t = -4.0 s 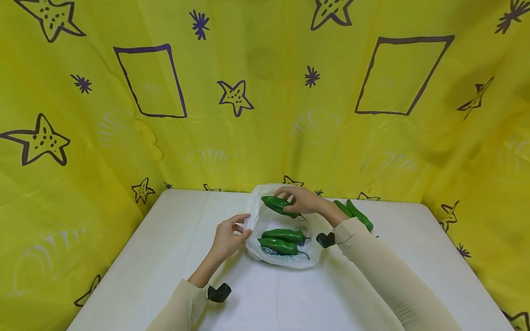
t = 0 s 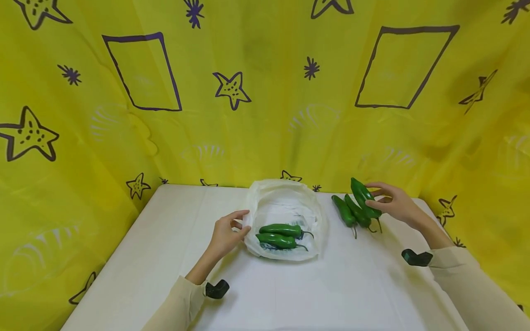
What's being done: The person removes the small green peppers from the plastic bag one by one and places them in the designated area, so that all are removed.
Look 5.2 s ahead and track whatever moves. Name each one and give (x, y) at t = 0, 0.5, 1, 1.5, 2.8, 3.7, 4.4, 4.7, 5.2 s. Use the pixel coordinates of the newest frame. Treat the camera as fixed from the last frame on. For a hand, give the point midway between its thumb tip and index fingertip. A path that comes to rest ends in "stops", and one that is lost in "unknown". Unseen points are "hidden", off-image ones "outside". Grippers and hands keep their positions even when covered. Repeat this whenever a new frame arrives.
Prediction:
green pepper: (365, 199) (375, 203) (375, 209) (373, 212) stops
right hand: (371, 195) (381, 199) (381, 205) (379, 208) (376, 210) (379, 208) (373, 198) (368, 192) (357, 189)

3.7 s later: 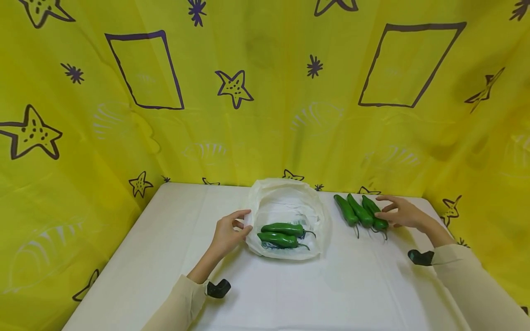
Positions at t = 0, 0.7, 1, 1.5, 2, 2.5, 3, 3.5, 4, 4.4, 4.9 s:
right hand: (381, 208) (376, 198) (371, 192) (360, 189) (345, 188) (326, 187) (307, 192) (289, 203) (284, 216) (283, 225) (283, 230)

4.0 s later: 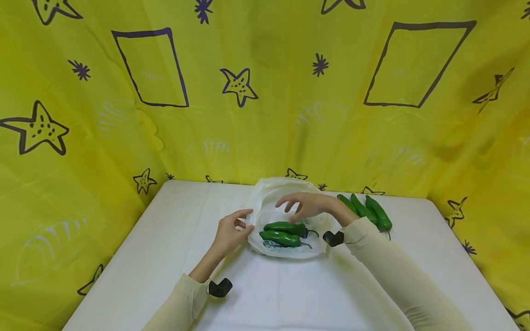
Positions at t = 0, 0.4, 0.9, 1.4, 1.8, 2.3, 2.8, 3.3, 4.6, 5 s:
green pepper: (286, 227) (286, 227) (285, 228) (286, 228) (285, 228) (283, 223) (282, 209) (284, 202) (294, 188) (303, 190)
right hand: (287, 215) (286, 224) (286, 229) (285, 229) (285, 230) (282, 223) (281, 209) (283, 201) (295, 185) (306, 187)

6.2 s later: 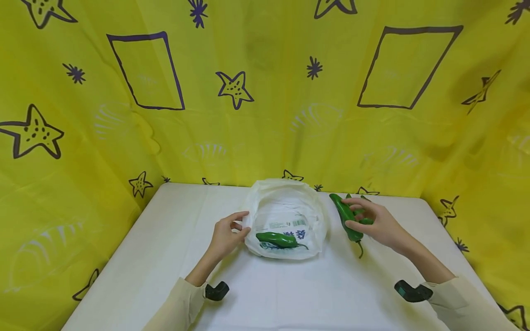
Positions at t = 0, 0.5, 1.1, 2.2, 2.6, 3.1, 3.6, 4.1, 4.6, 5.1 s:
green pepper: (348, 219) (354, 236) (358, 245) (365, 252) stops
right hand: (348, 213) (357, 226) (361, 236) (363, 246) (361, 247) (360, 247) (360, 248) (364, 247) (366, 239) (361, 230)

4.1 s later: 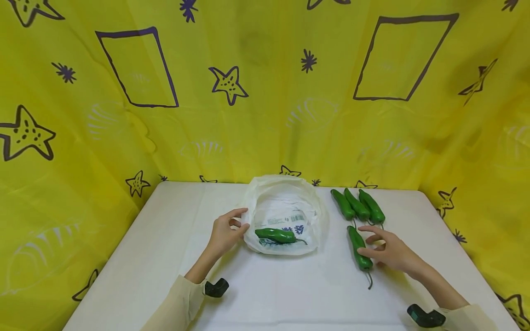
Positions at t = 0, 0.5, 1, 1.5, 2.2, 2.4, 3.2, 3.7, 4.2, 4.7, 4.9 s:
right hand: (363, 242) (364, 233) (359, 224) (350, 221) (330, 215) (324, 215) (295, 215) (279, 220) (273, 225) (273, 231) (274, 235)

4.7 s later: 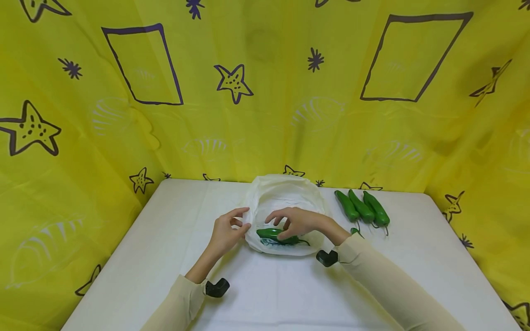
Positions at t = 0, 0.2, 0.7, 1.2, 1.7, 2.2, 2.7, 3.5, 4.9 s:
green pepper: (278, 236) (278, 236) (278, 236) (279, 235) (278, 225) (280, 214) (283, 204) (297, 199) (361, 217)
right hand: (276, 231) (277, 235) (278, 236) (278, 235) (279, 226) (281, 215) (285, 203) (299, 199) (362, 214)

